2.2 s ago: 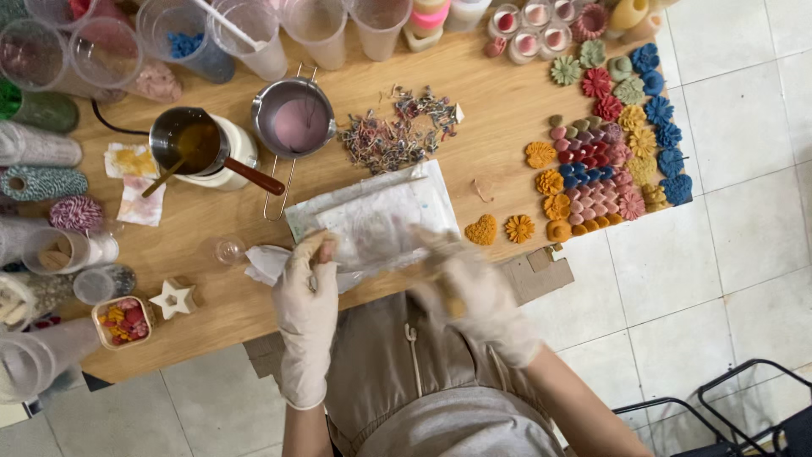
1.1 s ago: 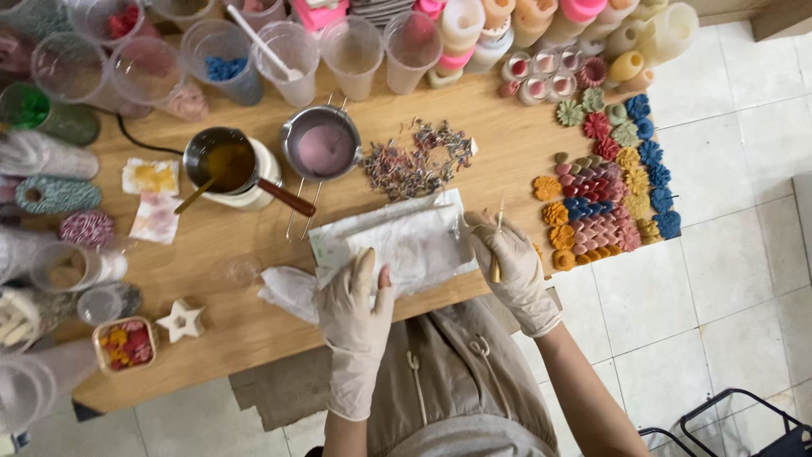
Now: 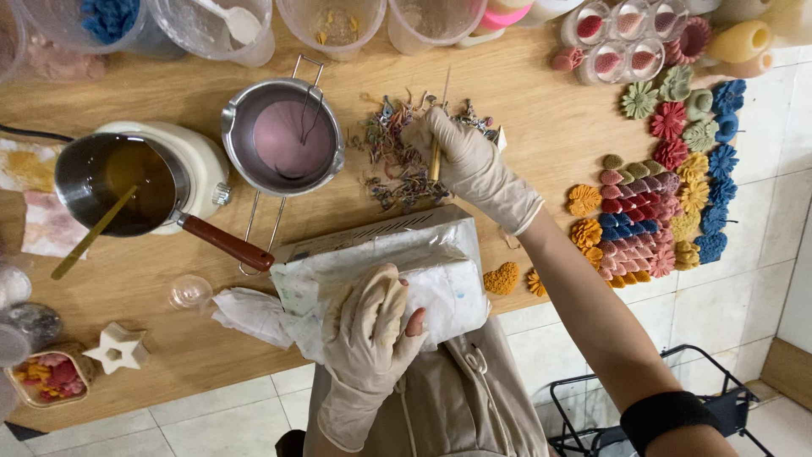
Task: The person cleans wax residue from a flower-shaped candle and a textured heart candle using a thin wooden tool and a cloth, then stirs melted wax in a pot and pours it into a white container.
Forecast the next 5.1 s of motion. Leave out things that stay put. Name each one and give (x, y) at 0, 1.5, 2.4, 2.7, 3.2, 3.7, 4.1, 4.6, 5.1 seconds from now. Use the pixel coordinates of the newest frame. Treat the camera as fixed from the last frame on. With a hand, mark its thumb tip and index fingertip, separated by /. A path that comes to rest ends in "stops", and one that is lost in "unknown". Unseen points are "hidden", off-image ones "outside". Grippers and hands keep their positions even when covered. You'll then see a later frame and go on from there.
wooden-handled awl: (438, 143) (462, 153) (482, 154) (475, 161) (453, 175) (462, 163) (489, 166) (472, 174) (459, 184)
pile of colored wick scraps: (406, 152) (417, 152) (421, 142) (422, 146) (415, 138) (410, 143) (417, 152) (421, 149) (428, 142)
left hand: (421, 310)/(400, 281) (392, 214)/(395, 175) (395, 193)/(396, 162) (383, 159)/(381, 149) (390, 210)/(373, 212) (400, 209)/(394, 187) (406, 212)/(401, 183) (401, 219)/(394, 180) (410, 220)/(409, 174)
right hand: (431, 119)/(426, 138) (457, 137)/(445, 136) (495, 130)/(467, 134) (464, 153)/(464, 154) (444, 158)/(443, 167) (465, 141)/(455, 156) (492, 146)/(473, 156) (472, 159)/(456, 165) (456, 165)/(457, 163)

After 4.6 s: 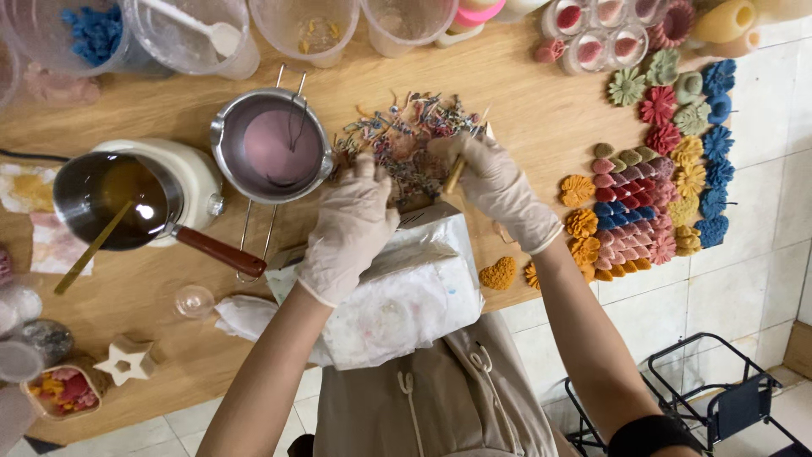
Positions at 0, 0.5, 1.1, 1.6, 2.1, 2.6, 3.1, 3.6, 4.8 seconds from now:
wooden-handled awl: (461, 163) (448, 173) (482, 150) (493, 155) (480, 155) (505, 132) (519, 139) (515, 148) (418, 145)
pile of colored wick scraps: (409, 140) (414, 132) (423, 131) (424, 130) (434, 123) (438, 126) (437, 127) (437, 130) (384, 139)
left hand: (392, 211)/(383, 172) (401, 212)/(398, 166) (392, 198)/(401, 140) (385, 183)/(393, 144) (396, 167)/(415, 108) (401, 149)/(411, 114) (402, 122)/(399, 109) (414, 105)/(414, 89) (323, 259)/(316, 238)
right hand: (460, 146)/(444, 154) (443, 154)/(445, 151) (485, 150)/(468, 138) (475, 157)/(483, 152) (465, 145)/(459, 121) (491, 132)/(497, 119) (499, 134)/(515, 131) (491, 140)/(512, 138) (408, 141)/(414, 135)

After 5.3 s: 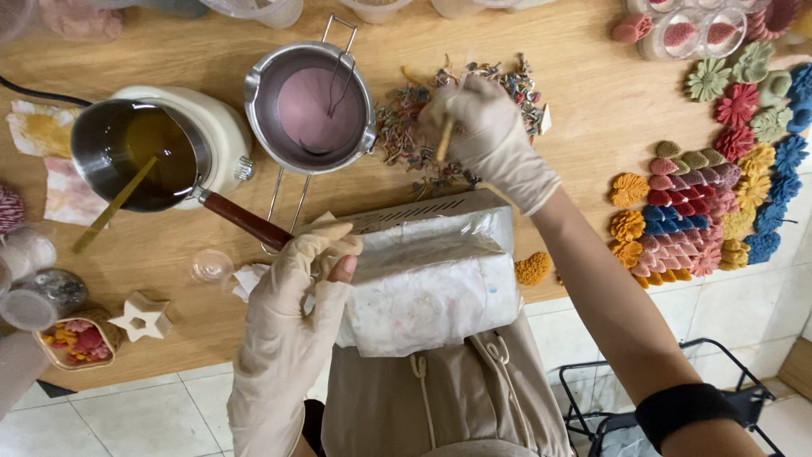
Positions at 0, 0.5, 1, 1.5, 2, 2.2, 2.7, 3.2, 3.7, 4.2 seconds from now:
wooden-handled awl: (447, 133) (552, 137) (547, 134) (457, 158) (444, 135) (464, 120) (463, 126) (458, 129) (542, 169) (563, 197)
pile of colored wick scraps: (425, 123) (451, 123) (451, 123) (447, 111) (438, 113) (438, 116) (437, 108) (435, 106) (460, 106) (458, 122)
left hand: (350, 268)/(343, 234) (378, 264)/(368, 234) (366, 264)/(360, 243) (370, 252)/(358, 227) (412, 196)/(407, 156) (401, 202)/(392, 167) (404, 197)/(401, 138) (407, 196)/(413, 159) (434, 158)/(430, 159) (440, 164)/(442, 158)
right hand: (431, 124)/(434, 125) (507, 132)/(539, 129) (504, 139)/(532, 132) (450, 140)/(454, 136) (440, 134)/(417, 116) (457, 112)/(454, 112) (441, 125)/(451, 124) (443, 148)/(454, 123) (500, 159)/(527, 149) (547, 176)/(566, 171)

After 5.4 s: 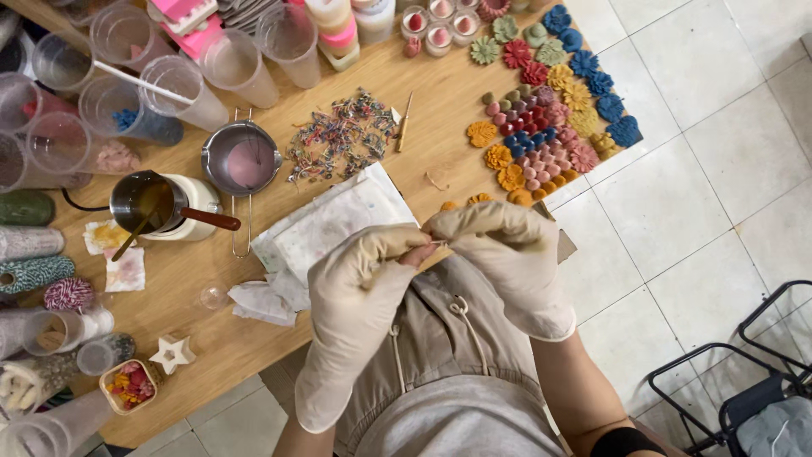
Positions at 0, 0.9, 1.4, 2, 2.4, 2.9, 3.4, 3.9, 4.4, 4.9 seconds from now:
orange daisy-shaped candle: (480, 201) (480, 201) (480, 201) (480, 201) (467, 213) (442, 211) (372, 232) (340, 246) (333, 239) (306, 231)
short wick with metal tab: (439, 242) (544, 270) (611, 252) (579, 243) (572, 241) (479, 206) (393, 232) (348, 251) (337, 247) (310, 236)
left hand: (411, 254)/(415, 242) (456, 271)/(444, 239) (455, 239)/(429, 209) (456, 236)/(435, 203) (471, 225)/(463, 198) (438, 214)/(444, 198) (389, 262)/(342, 204) (350, 262)/(323, 218) (344, 260)/(314, 208) (307, 242)/(302, 199)
right hand: (453, 241)/(454, 234) (550, 277)/(555, 262) (620, 260)/(628, 258) (589, 252)/(595, 251) (587, 250)/(586, 247) (492, 216)/(488, 207) (410, 244)/(409, 229) (358, 270)/(366, 260) (341, 267)/(345, 252) (413, 106)/(394, 82)

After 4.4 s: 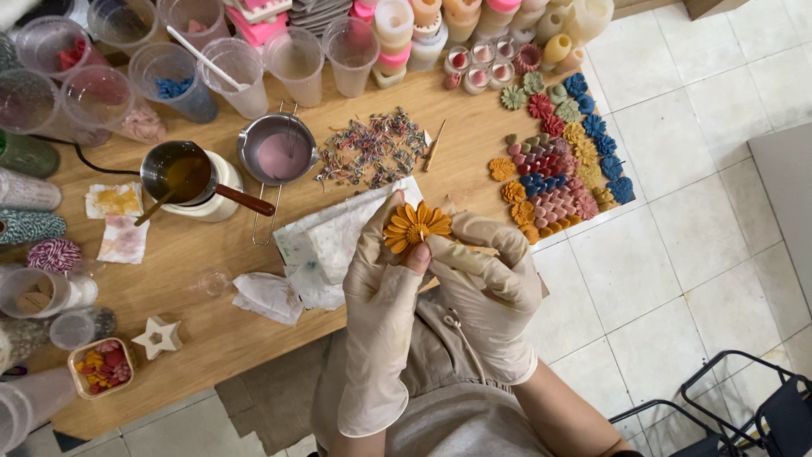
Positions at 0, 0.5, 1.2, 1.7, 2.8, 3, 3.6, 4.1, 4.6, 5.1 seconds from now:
wooden-handled awl: (433, 149) (433, 149) (483, 79) (579, 245) (585, 272) (588, 272) (588, 274) (589, 274) (608, 290) (595, 281)
orange daisy-shaped candle: (417, 230) (393, 223) (389, 226) (435, 283) (456, 318) stops
short wick with metal tab: (422, 237) (391, 225) (391, 224) (440, 293) (464, 331) (464, 330) stops
left hand: (425, 251)/(398, 201) (392, 229)/(384, 192) (395, 229)/(373, 186) (445, 306)/(419, 245) (469, 348)/(439, 276) (471, 348)/(441, 277) (468, 343)/(436, 274) (469, 343)/(446, 283) (470, 340)/(442, 279) (468, 338)/(440, 274)
right hand: (425, 255)/(441, 239) (462, 135)/(449, 111) (476, 101)/(489, 67) (535, 262)/(539, 247) (529, 295)/(542, 293) (535, 291)/(547, 279) (530, 293)/(548, 293) (530, 291)/(551, 288) (534, 296)/(571, 274) (535, 299)/(548, 289)

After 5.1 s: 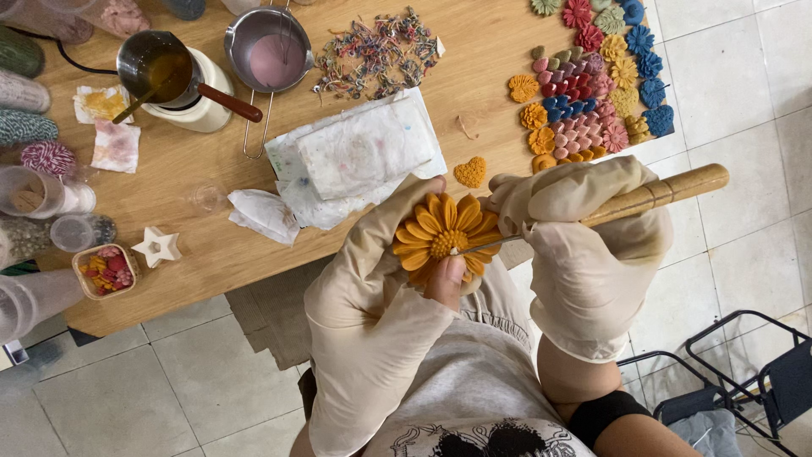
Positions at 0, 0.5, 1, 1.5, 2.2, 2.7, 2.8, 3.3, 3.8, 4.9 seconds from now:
wooden-handled awl: (622, 207) (607, 206) (608, 207) (620, 208) (621, 282) (588, 302) (588, 301) (585, 294) (617, 294) (564, 266)
orange daisy-shaped candle: (447, 241) (443, 240) (438, 238) (440, 236) (429, 224) (421, 219) (420, 219) (418, 217) (430, 222) (420, 208)
short wick with metal tab: (453, 251) (451, 252) (445, 247) (449, 245) (439, 232) (433, 226) (432, 227) (429, 224) (444, 231) hidden
left hand: (455, 267)/(429, 191) (455, 268)/(432, 192) (450, 265)/(418, 187) (450, 265)/(420, 186) (439, 256)/(414, 180) (427, 262)/(403, 179) (423, 260)/(403, 181) (428, 244)/(402, 177) (438, 251)/(418, 183) (429, 242)/(415, 179)
right hand: (542, 226)/(560, 217) (530, 224)/(554, 219) (534, 222)/(557, 217) (526, 219)/(564, 203) (509, 229)/(536, 208) (487, 244)/(497, 215) (487, 252)/(495, 241) (467, 247)/(487, 233) (568, 261)/(575, 255) (509, 240)/(505, 233)

